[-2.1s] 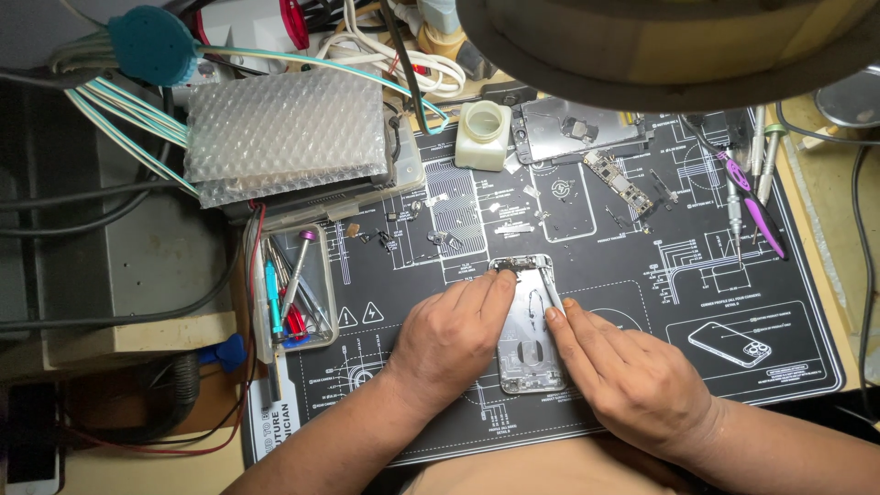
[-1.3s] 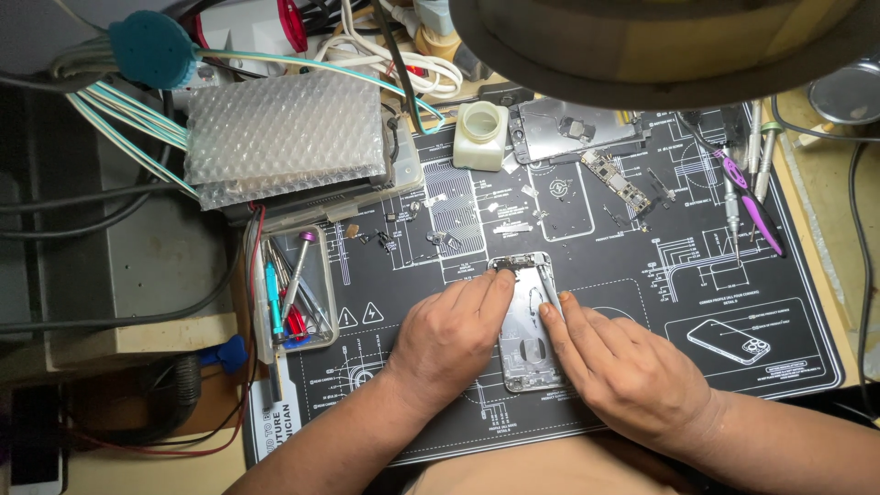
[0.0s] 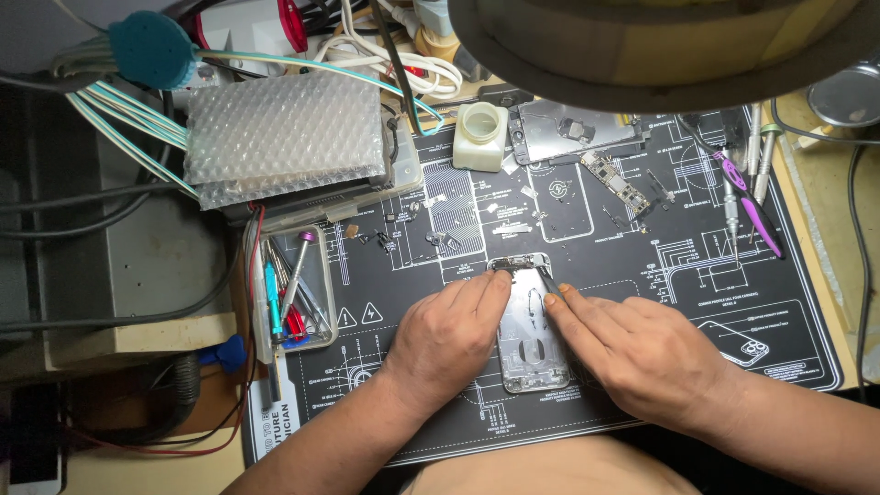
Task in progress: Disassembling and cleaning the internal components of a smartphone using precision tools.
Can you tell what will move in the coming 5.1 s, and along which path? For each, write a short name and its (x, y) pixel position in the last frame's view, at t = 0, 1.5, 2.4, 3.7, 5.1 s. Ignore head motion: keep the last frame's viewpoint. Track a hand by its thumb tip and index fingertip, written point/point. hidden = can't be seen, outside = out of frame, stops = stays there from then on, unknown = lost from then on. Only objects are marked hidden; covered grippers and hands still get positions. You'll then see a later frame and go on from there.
silver phone rear housing: (531, 326) (529, 324) (531, 325) (549, 360) (543, 365)
black tweezers: (553, 286) (555, 287) (602, 290) (665, 310) (612, 276)
charging port flex cable assembly: (516, 264) (513, 262) (450, 303) (447, 311) (447, 311)
left hand: (489, 286)/(502, 277) (491, 285)/(497, 273) (434, 345)/(427, 334) (507, 425)/(513, 333) (475, 364)/(482, 345)
right hand: (587, 338)/(553, 302) (594, 332)/(559, 302) (608, 317)/(599, 293) (641, 296)/(631, 269) (617, 286)/(607, 262)

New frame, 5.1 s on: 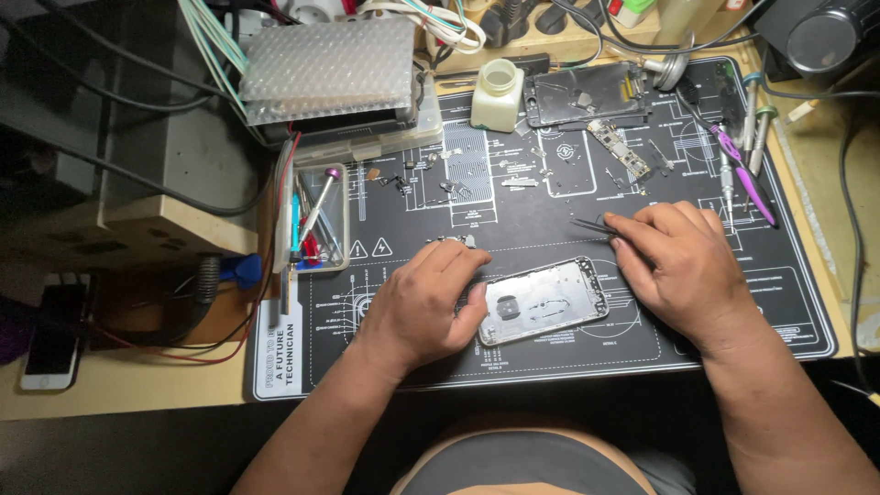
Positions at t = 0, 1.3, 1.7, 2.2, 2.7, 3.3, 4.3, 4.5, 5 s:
charging port flex cable assembly: (452, 241) (452, 241) (452, 241) (452, 241) (453, 241) (478, 213) (520, 208) stops
left hand: (476, 287)/(484, 269) (488, 286)/(478, 293) (518, 327)/(493, 273) (501, 325)/(474, 254) (449, 266)/(439, 238) (455, 239)/(465, 249) (533, 274)/(513, 203) (537, 293)/(512, 202) (441, 250)/(440, 229)
right hand: (617, 242)/(609, 219) (618, 247)/(607, 226) (620, 245)/(612, 217) (623, 248)/(618, 239) (623, 249)/(619, 245) (622, 249)/(619, 243) (624, 248)/(621, 245) (624, 248)/(621, 245) (638, 246)/(633, 239)

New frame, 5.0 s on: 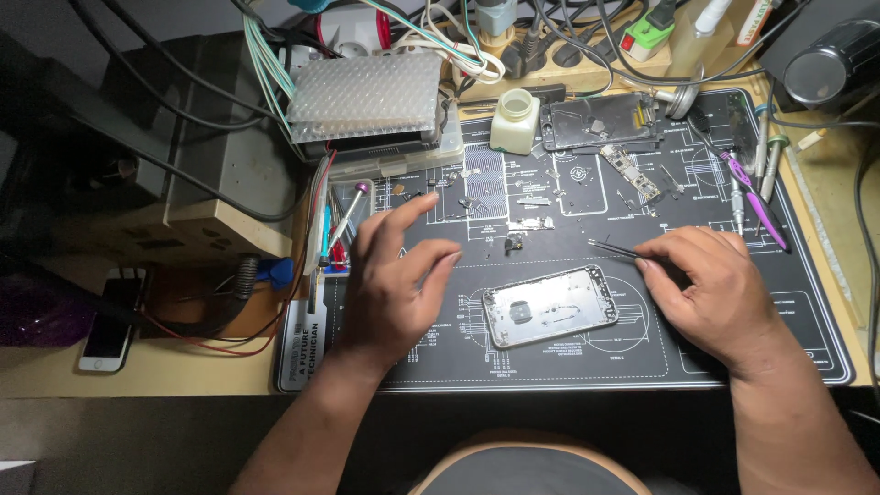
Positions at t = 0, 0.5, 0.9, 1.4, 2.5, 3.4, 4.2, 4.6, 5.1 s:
silver phone rear housing: (550, 307) (550, 307) (550, 306) (545, 302) (539, 319) (494, 313) stops
black tweezers: (637, 256) (663, 278) (672, 276) stops
silver precision screwdriver: (737, 199) (737, 199) (750, 199) (749, 225) (612, 332) (535, 305) (528, 304) stops
left hand: (454, 258)/(453, 239) (426, 325)/(422, 303) (524, 360)/(507, 272) (510, 333)/(498, 263) (510, 364)/(498, 295) (467, 290)/(474, 278) stops
right hand: (644, 264)/(640, 257) (664, 282)/(659, 270) (736, 200)/(752, 191) (756, 221)/(750, 190) (615, 349)/(629, 353) (532, 310)/(529, 303) (530, 309)/(525, 301) stops

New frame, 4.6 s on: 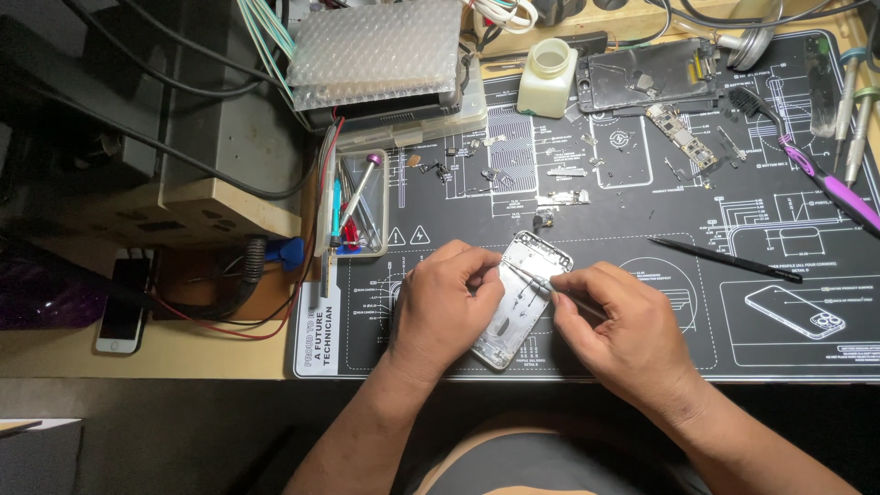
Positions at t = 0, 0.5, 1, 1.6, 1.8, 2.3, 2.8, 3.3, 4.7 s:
left hand: (485, 275)/(500, 261) (486, 274)/(501, 263) (486, 272)/(501, 264) (486, 273)/(499, 264) (485, 273)/(499, 265) (486, 273)/(500, 265) (486, 271)/(498, 262) (492, 274)/(501, 251) (468, 283)/(476, 257)
right hand: (562, 299)/(555, 288) (559, 298)/(550, 288) (552, 289)/(572, 302) (547, 286)/(582, 303) (545, 289)/(579, 298) (550, 294)/(577, 299) (550, 293)/(571, 300) (558, 294)/(575, 293) (548, 303)/(558, 306)

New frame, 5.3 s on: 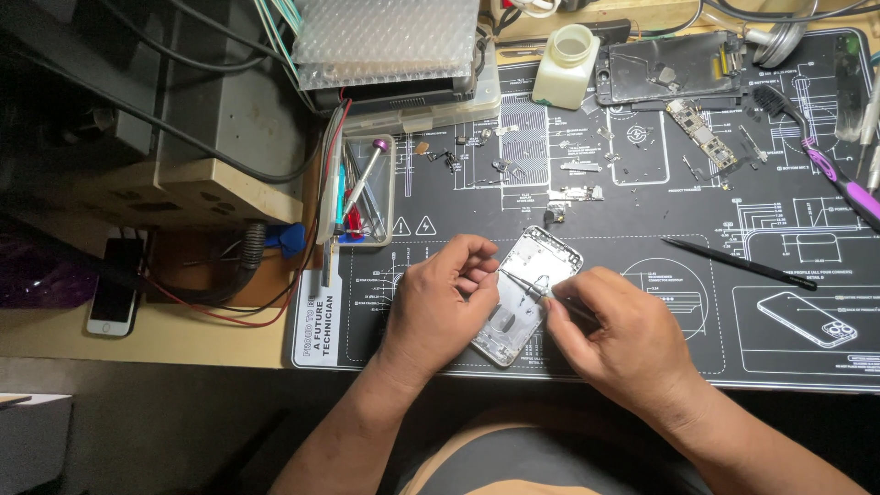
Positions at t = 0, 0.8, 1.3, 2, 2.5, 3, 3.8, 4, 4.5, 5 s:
silver precision screwdriver: (557, 300) (544, 296) (552, 299) (547, 296) (554, 297) (564, 301) (585, 296) (617, 288) (697, 266) (724, 253)
left hand: (482, 280)/(493, 256) (483, 281)/(494, 264) (482, 280)/(493, 263) (482, 279)/(492, 263) (481, 282)/(487, 262) (497, 287)/(497, 266) (473, 237)/(471, 231) (463, 220)/(463, 216) (490, 267)/(489, 271) (517, 272)/(504, 278)
right hand: (553, 304)/(561, 309) (540, 303)/(575, 315) (535, 309)/(572, 307) (546, 299)/(583, 319) (547, 301)/(579, 310) (555, 305)/(586, 312) (570, 297)/(602, 306) (597, 285)/(631, 298) (679, 259)/(709, 278) (706, 248)/(742, 269)

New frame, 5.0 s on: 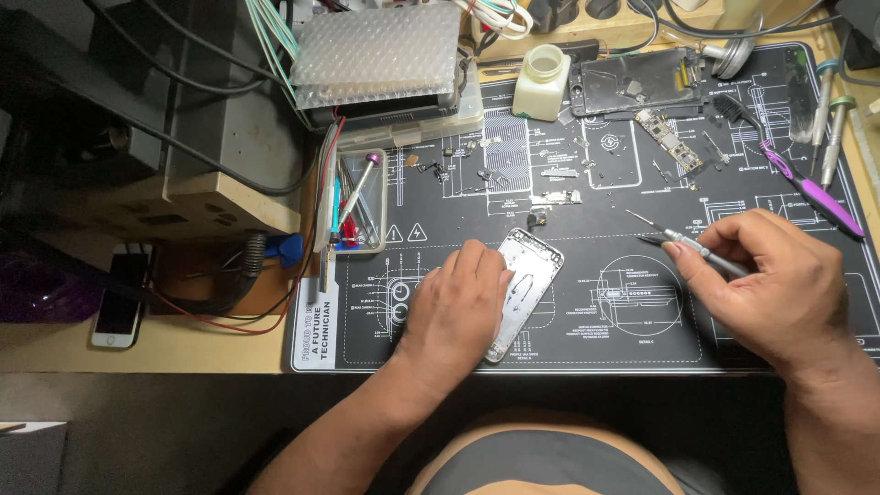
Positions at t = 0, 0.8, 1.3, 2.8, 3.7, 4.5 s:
silver phone rear housing: (517, 294) (506, 296) (518, 290) (533, 277) stops
silver precision screwdriver: (694, 246) (689, 224) stops
left hand: (505, 272)/(492, 278) (447, 226)/(444, 226) (543, 333)/(497, 251) (495, 325)/(485, 245) (425, 220)/(410, 197) (422, 220)/(425, 216)
right hand: (678, 243)/(712, 260) (690, 238)/(693, 224) (700, 226)/(705, 212) (700, 232)/(704, 222) (700, 230)/(703, 221) (683, 253)/(678, 240)

